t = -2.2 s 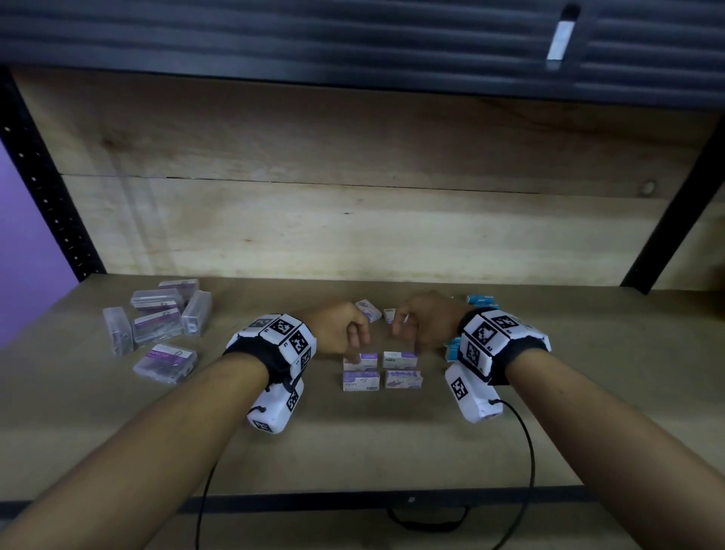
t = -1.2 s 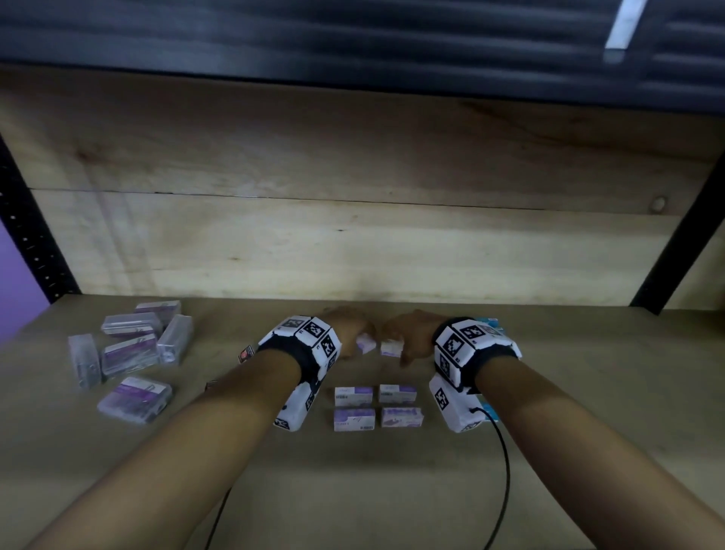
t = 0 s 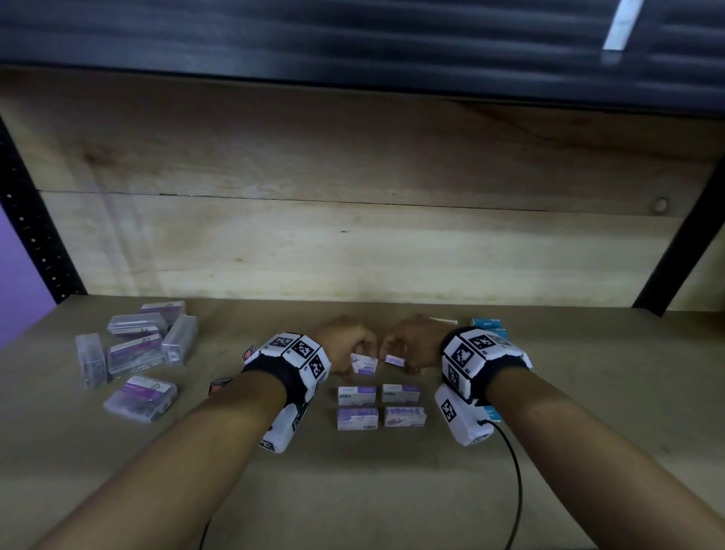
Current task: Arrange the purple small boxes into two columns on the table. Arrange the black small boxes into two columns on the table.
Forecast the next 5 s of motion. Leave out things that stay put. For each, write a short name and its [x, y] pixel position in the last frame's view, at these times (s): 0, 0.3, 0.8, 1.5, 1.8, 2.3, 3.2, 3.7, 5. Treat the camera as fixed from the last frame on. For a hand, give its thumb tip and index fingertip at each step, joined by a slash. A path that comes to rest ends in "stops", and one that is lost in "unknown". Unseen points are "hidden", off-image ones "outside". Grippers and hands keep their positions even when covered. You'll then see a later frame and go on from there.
small black box: hidden hidden hidden hidden hidden hidden [218, 426] [217, 427] [235, 420]
small black box: hidden hidden hidden hidden hidden hidden [270, 384] [268, 382] [281, 420]
left hand: [351, 374]/[370, 360] [352, 373]/[369, 359] [355, 365]/[366, 361] [359, 376]/[367, 368] [359, 375]/[366, 369] [339, 364]/[355, 361] [222, 389]/[244, 377] [230, 423]/[236, 408] [227, 409]/[252, 405]
right hand: [411, 369]/[383, 360] [407, 369]/[379, 355] [406, 371]/[385, 359] [405, 378]/[387, 364] [403, 378]/[386, 364] [399, 367]/[387, 354] [282, 378]/[272, 370] [273, 394]/[276, 370] [292, 430]/[278, 408]

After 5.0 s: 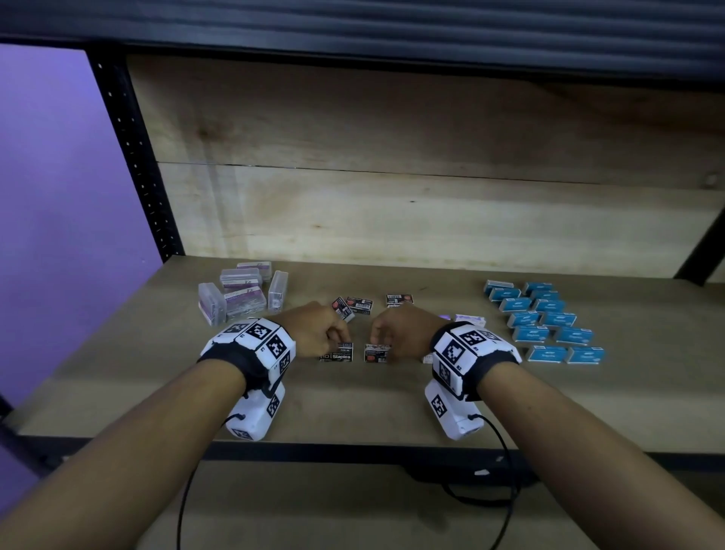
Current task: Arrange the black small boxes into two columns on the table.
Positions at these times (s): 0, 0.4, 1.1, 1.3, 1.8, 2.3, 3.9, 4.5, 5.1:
small black box: [343, 308] [343, 308] [343, 308] [343, 308] [336, 304] [348, 319] [377, 338] stops
small black box: [398, 299] [398, 299] [398, 299] [398, 299] [398, 299] [398, 299] [398, 299] [390, 303] [382, 311]
left hand: [333, 343]/[350, 341] [336, 356]/[346, 343] [323, 322]/[333, 322] [317, 316]/[327, 310] [320, 329]/[326, 321] [320, 325]/[332, 321] [346, 285]/[353, 276] [353, 302]/[357, 293] [345, 305]/[350, 300]
right hand: [390, 359]/[374, 343] [384, 359]/[369, 344] [370, 335]/[363, 325] [355, 309]/[356, 302] [341, 313]/[352, 306] [357, 320]/[359, 317] [389, 299]/[392, 284] [398, 321]/[393, 297] [386, 318]/[383, 298]

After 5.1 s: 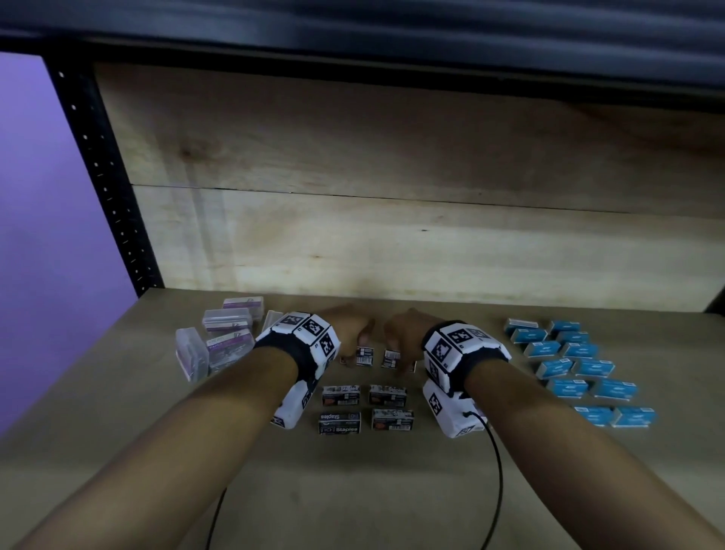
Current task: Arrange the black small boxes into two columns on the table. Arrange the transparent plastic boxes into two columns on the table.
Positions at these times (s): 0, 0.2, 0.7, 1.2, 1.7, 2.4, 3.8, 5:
small black box: [361, 356] [356, 361] [345, 373] [344, 374] [337, 375] [337, 375] hidden hidden
small black box: [392, 358] [389, 365] [378, 373] [381, 374] [385, 374] hidden hidden hidden
clear plastic box with purple label: [191, 354] [191, 354] [191, 354] [191, 354] [191, 354] hidden [180, 373] [156, 392]
left hand: [350, 353]/[355, 346] [346, 359]/[356, 347] [341, 372]/[350, 357] [337, 368]/[348, 360] [322, 356]/[336, 357] [217, 367]/[229, 353] [200, 372]/[215, 349] [154, 395]/[188, 372]
right hand: [396, 366]/[391, 341] [397, 372]/[390, 352] [386, 375]/[376, 359] [387, 379]/[379, 362] [371, 357]/[372, 339] [275, 365]/[271, 360] [237, 417]/[243, 383] [246, 409]/[251, 382]

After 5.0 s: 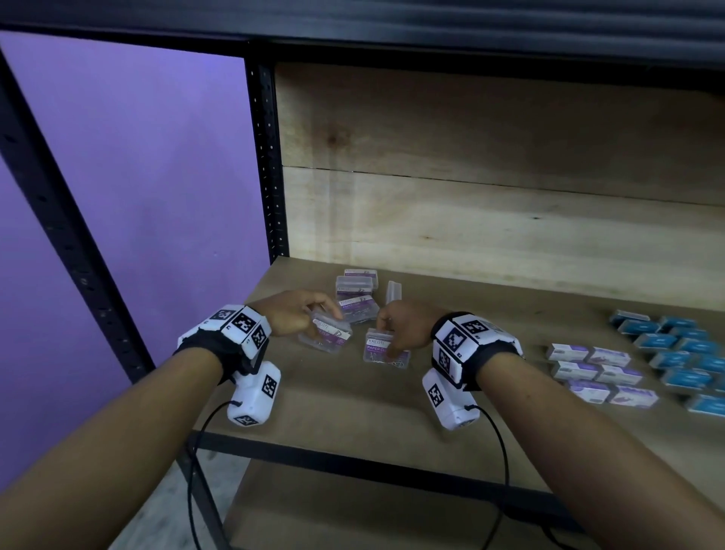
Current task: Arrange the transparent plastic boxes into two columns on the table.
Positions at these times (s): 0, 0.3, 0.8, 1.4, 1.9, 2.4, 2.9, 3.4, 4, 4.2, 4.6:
clear plastic box with purple label: [358, 308] [358, 308] [358, 308] [365, 309] [362, 315] [342, 319] [339, 322] stops
clear plastic box with purple label: [393, 293] [393, 293] [393, 297] [392, 301] [390, 312] [388, 323] [387, 325] stops
left hand: [315, 337]/[340, 322] [318, 351]/[334, 330] [339, 306]/[349, 299] [355, 321]/[368, 297] [349, 320]/[364, 304] [329, 318]/[350, 308] [326, 317]/[350, 309] [340, 321]/[354, 304] [349, 289]/[364, 271] [351, 288]/[367, 272] [336, 285]/[356, 274]
right hand: [385, 358]/[384, 337] [384, 358]/[380, 339] [378, 331]/[375, 315] [382, 305]/[384, 289] [394, 314]/[389, 295] [394, 325]/[385, 309] [395, 328]/[385, 313] [396, 330]/[385, 311] [387, 284]/[377, 268] [375, 279]/[368, 271] [366, 285]/[359, 274]

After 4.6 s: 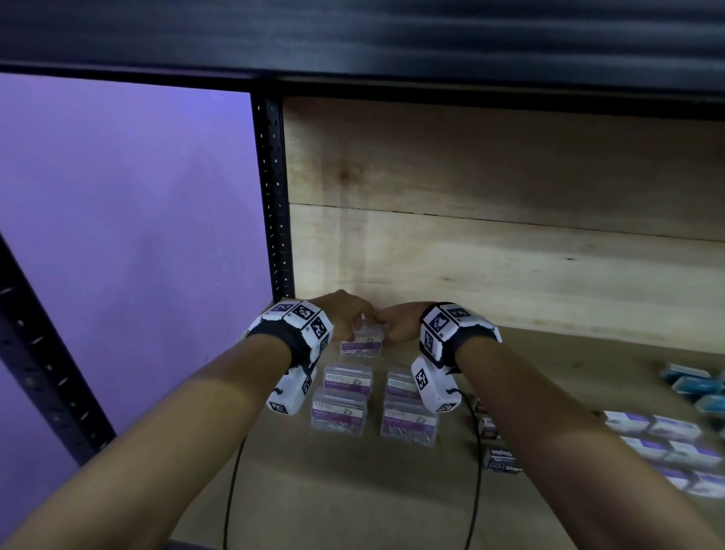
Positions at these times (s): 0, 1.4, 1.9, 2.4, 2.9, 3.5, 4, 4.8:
clear plastic box with purple label: [360, 346] [358, 350] [362, 355] [364, 356] [362, 356] [362, 356] [364, 355] [363, 367]
clear plastic box with purple label: [372, 330] [401, 355] [408, 361] [409, 360] [414, 362] [408, 361] [403, 364] [399, 374]
left hand: [348, 337]/[370, 322] [344, 348]/[365, 337] [352, 358]/[369, 341] [358, 359]/[371, 344] [361, 353]/[363, 324] [339, 423]/[361, 329] [341, 431]/[366, 338] [341, 427]/[367, 367]
right hand: [382, 337]/[373, 322] [408, 368]/[408, 348] [422, 369]/[410, 348] [419, 370]/[409, 350] [405, 363]/[409, 337] [410, 427]/[402, 340] [413, 434]/[393, 356] [412, 430]/[395, 368]

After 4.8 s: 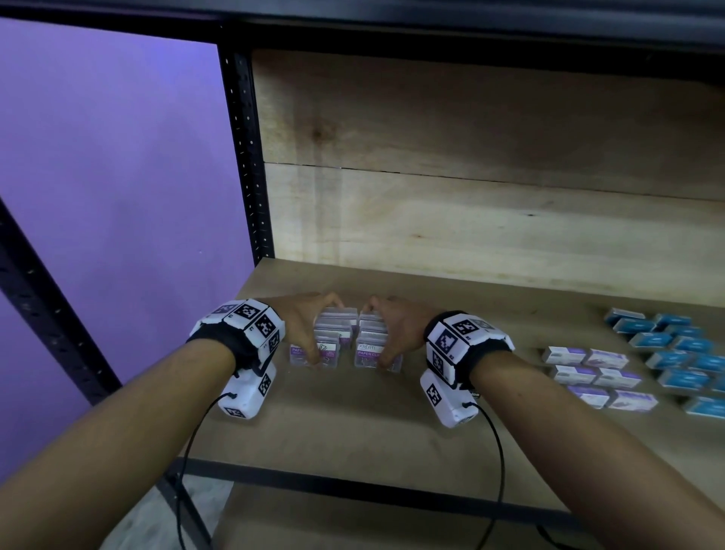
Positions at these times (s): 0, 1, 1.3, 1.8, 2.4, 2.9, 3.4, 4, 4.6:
clear plastic box with purple label: [316, 352] [324, 341] [331, 344] [338, 349] stops
clear plastic box with purple label: [370, 320] [379, 316] stops
left hand: [317, 365]/[341, 315] [313, 359]/[322, 306] [318, 354]/[330, 321] [324, 352]/[329, 323] [337, 358]/[343, 308] [340, 358]/[345, 309] [336, 358]/[338, 313] [336, 355]/[339, 307] [339, 356]/[339, 306]
right hand: [380, 367]/[367, 316] [386, 365]/[385, 324] [391, 367]/[386, 335] [391, 365]/[388, 331] [387, 360]/[387, 307] [384, 362]/[385, 307] [384, 361]/[388, 309] [388, 359]/[389, 312] [384, 359]/[382, 307]

